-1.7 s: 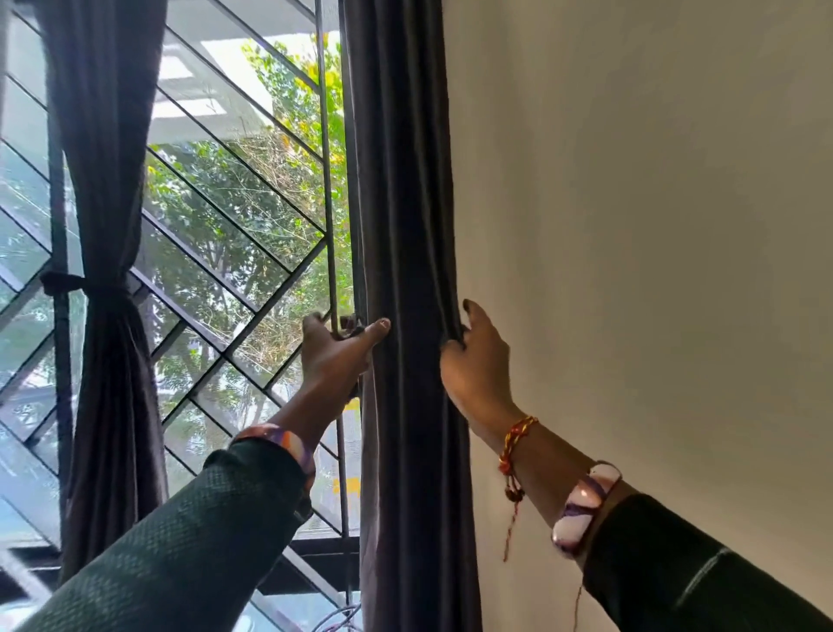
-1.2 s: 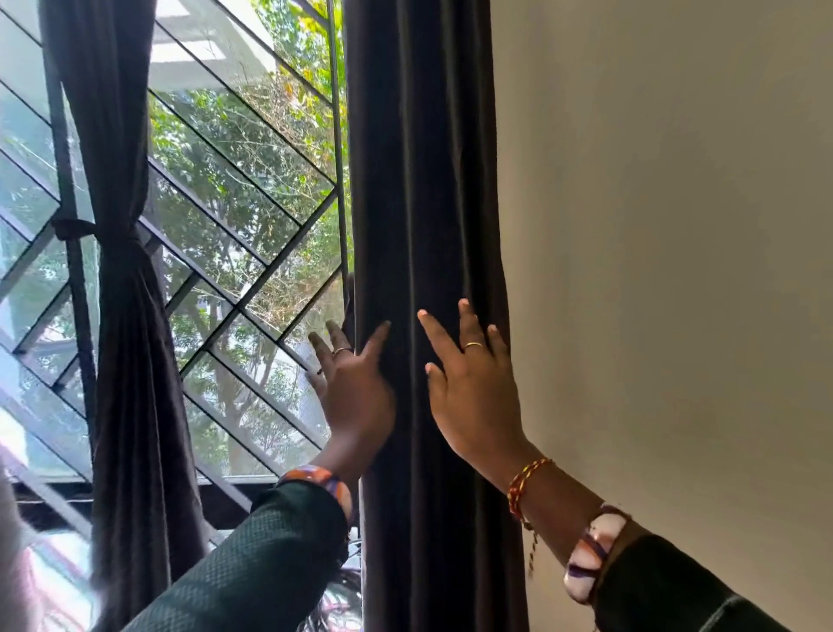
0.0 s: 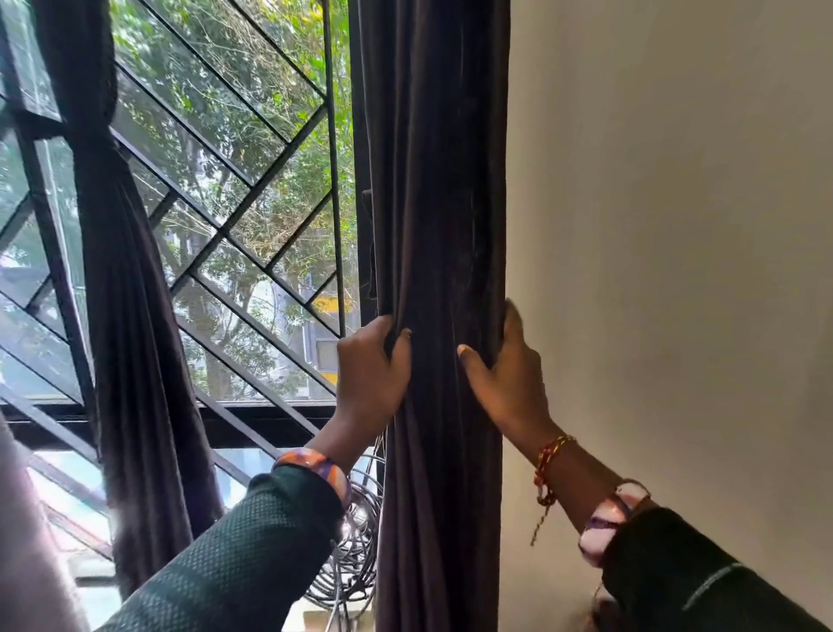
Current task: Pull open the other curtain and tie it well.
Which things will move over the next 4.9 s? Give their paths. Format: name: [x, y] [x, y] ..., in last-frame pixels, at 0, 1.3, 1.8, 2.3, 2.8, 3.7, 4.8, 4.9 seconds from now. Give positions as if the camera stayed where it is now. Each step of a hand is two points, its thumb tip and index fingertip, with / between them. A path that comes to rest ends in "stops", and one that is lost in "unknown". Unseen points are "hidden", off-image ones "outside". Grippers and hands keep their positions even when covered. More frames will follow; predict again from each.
dark grey curtain: [437, 306] [470, 250] [487, 213] [472, 188] [416, 189] [280, 194] [239, 211] [239, 213]
dark grey fabric tieback: [368, 248] [406, 259] [420, 247] [537, 203] [495, 160] [329, 68] [290, 54] [295, 57]
left hand: [402, 328]/[398, 341] [439, 140]/[435, 182] [448, 100]/[490, 163] [441, 149]/[457, 176] [398, 190]/[363, 193] [237, 69]/[257, 70] [199, 56]/[188, 38] [190, 52]/[192, 38]
right hand: [460, 347]/[501, 297] [485, 223]/[471, 199] [488, 210]/[478, 190] [519, 147]/[525, 147] [500, 159]/[488, 178] [291, 45]/[272, 7] outside/[222, 44] outside/[233, 47]

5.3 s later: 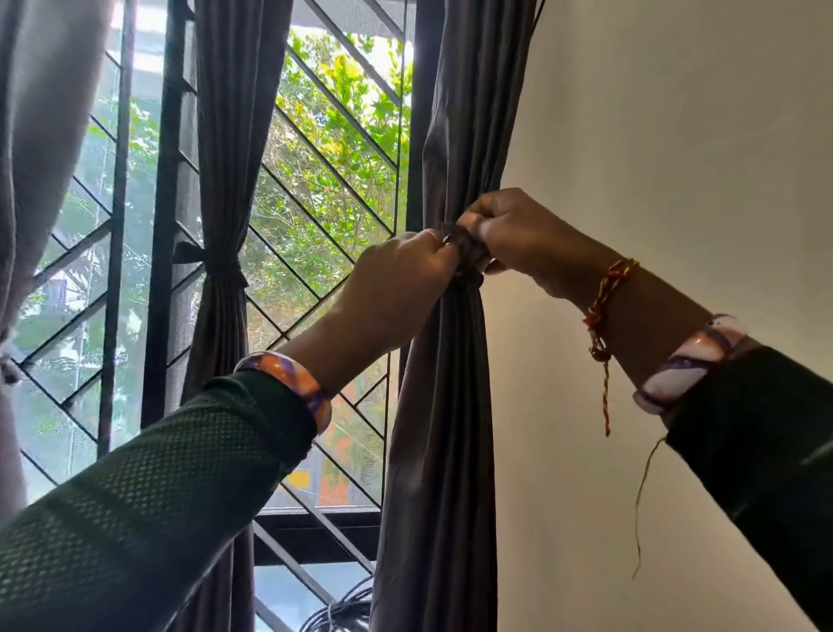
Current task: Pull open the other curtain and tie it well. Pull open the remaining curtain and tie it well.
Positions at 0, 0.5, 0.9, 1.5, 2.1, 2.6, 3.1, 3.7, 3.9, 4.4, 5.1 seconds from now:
dark grey curtain: [449, 352] [455, 346] [466, 342] [483, 330] [468, 441] [460, 574] [481, 571] hidden hidden hidden hidden
dark grey fabric tieback: [466, 250] [459, 289] [448, 281] [468, 263] [468, 303] [468, 303] hidden hidden hidden hidden hidden
left hand: [425, 282]/[432, 267] [448, 287]/[440, 302] [452, 260]/[443, 293] [417, 232]/[440, 233] [461, 512]/[463, 526] [402, 625]/[389, 616] outside unknown
right hand: [475, 224]/[458, 236] [439, 299]/[457, 299] [454, 280]/[465, 279] [503, 259]/[501, 271] [471, 513]/[466, 511] [491, 615]/[506, 571] outside unknown

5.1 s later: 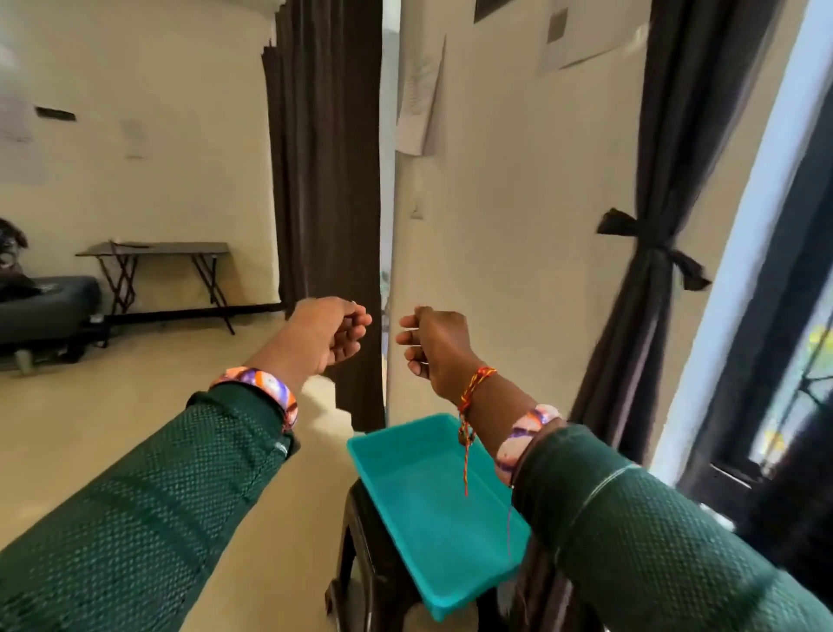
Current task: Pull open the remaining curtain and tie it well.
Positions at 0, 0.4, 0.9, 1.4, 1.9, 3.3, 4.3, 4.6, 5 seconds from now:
brown patterned eyelet curtain: [345, 202] [345, 202] [345, 202] [345, 202] [345, 202] [352, 124] [377, 81] [378, 91] [377, 95]
left hand: [357, 307]/[368, 313] [318, 243]/[326, 246] [286, 202]/[291, 205] [271, 182]/[274, 184] [295, 156]/[297, 159] [320, 115]/[322, 106] [349, 74]/[350, 55] [340, 71]/[353, 68] [347, 90]/[350, 82]
right hand: [422, 307]/[401, 324] [359, 235]/[344, 241] [314, 206]/[304, 207] [297, 181]/[291, 183] [308, 153]/[303, 155] [332, 132]/[323, 113] [351, 93]/[345, 68] [347, 84]/[350, 68] [349, 111]/[351, 87]

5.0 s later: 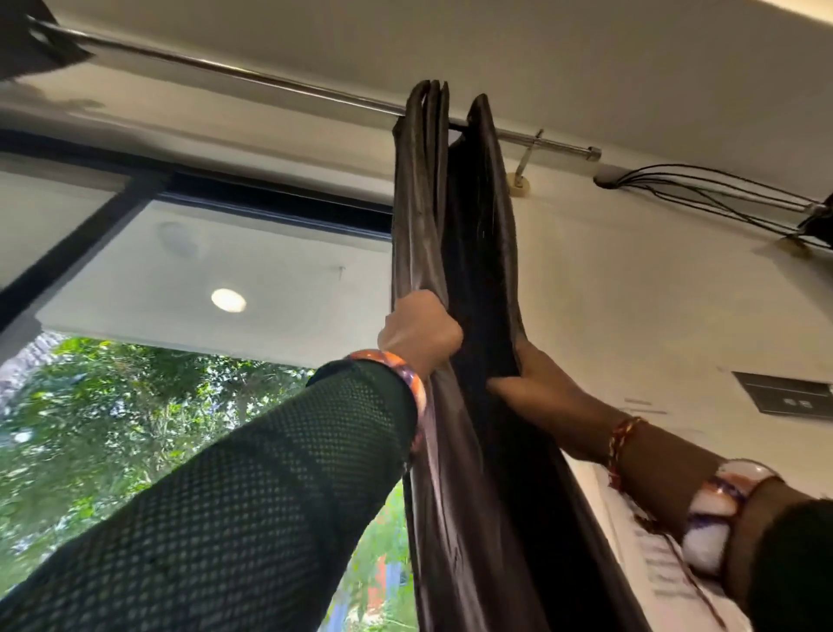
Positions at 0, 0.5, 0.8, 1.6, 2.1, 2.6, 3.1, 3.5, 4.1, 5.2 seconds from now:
brown patterned eyelet curtain: [475, 391] [253, 370] [204, 379] [243, 455] outside outside outside hidden hidden hidden
left hand: [439, 330]/[427, 314] [238, 248]/[238, 251] [192, 266]/[196, 271] [189, 479]/[171, 352] outside unknown
right hand: [472, 394]/[474, 334] [229, 286]/[237, 252] [166, 284]/[198, 254] [205, 496]/[216, 399] outside unknown

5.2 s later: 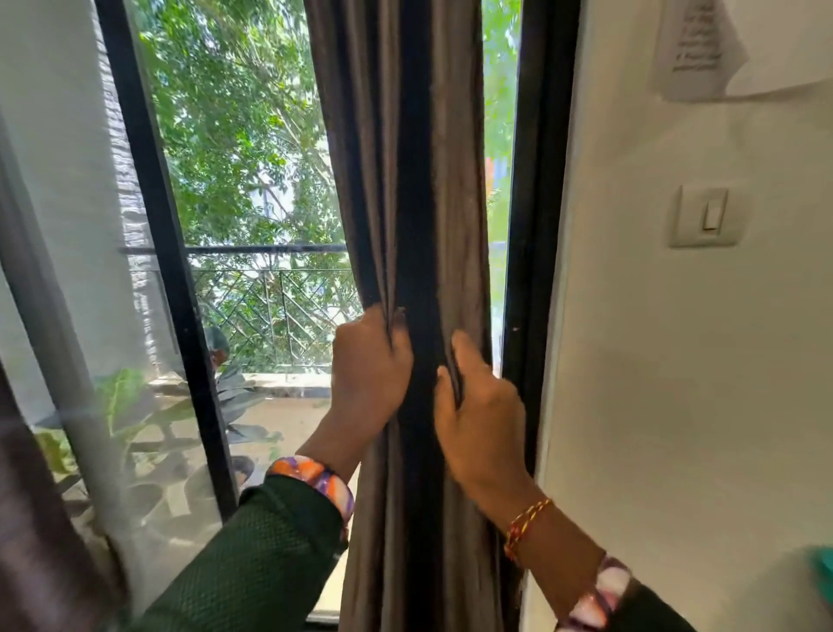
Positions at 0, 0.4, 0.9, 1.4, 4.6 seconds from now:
brown patterned eyelet curtain: [419, 300] [394, 298] [375, 290] [380, 188] outside
left hand: [398, 305]/[385, 329] [402, 300]/[389, 339] [364, 312]/[352, 274] [323, 55]/[331, 116] outside
right hand: [438, 374]/[448, 326] [377, 413]/[388, 350] [385, 313]/[386, 301] [388, 138]/[376, 78] outside

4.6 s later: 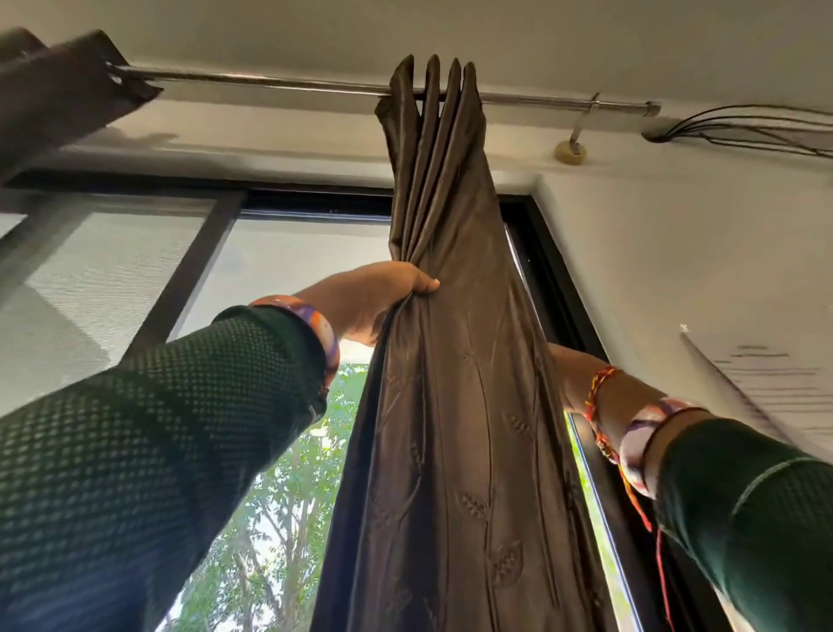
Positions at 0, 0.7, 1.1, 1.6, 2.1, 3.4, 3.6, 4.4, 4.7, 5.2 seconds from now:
brown patterned eyelet curtain: [462, 404] [506, 395] [507, 395] [509, 386] [495, 380] [471, 399] [458, 395] [437, 402] [436, 393] [472, 376]
dark brown fabric tieback: hidden [595, 281] [536, 165] [533, 149] [495, 120] [446, 234] [449, 222] [447, 234] [446, 187] [485, 160]
left hand: [436, 289]/[435, 314] [460, 298]/[412, 298] [473, 271]/[454, 253] [439, 286]/[471, 250] [456, 194]/[449, 209] [445, 270]/[433, 242] [432, 232]/[422, 199] [436, 257]/[438, 252] [419, 225]/[427, 219] [419, 222]/[409, 222]
right hand: [500, 366]/[504, 374] [576, 296]/[580, 292] [494, 212]/[480, 190] [465, 214]/[481, 176] [456, 183]/[462, 177] [456, 248]/[432, 235] [440, 229]/[456, 219] [418, 293]/[422, 274] [419, 235]/[432, 259] [509, 226]/[520, 257]

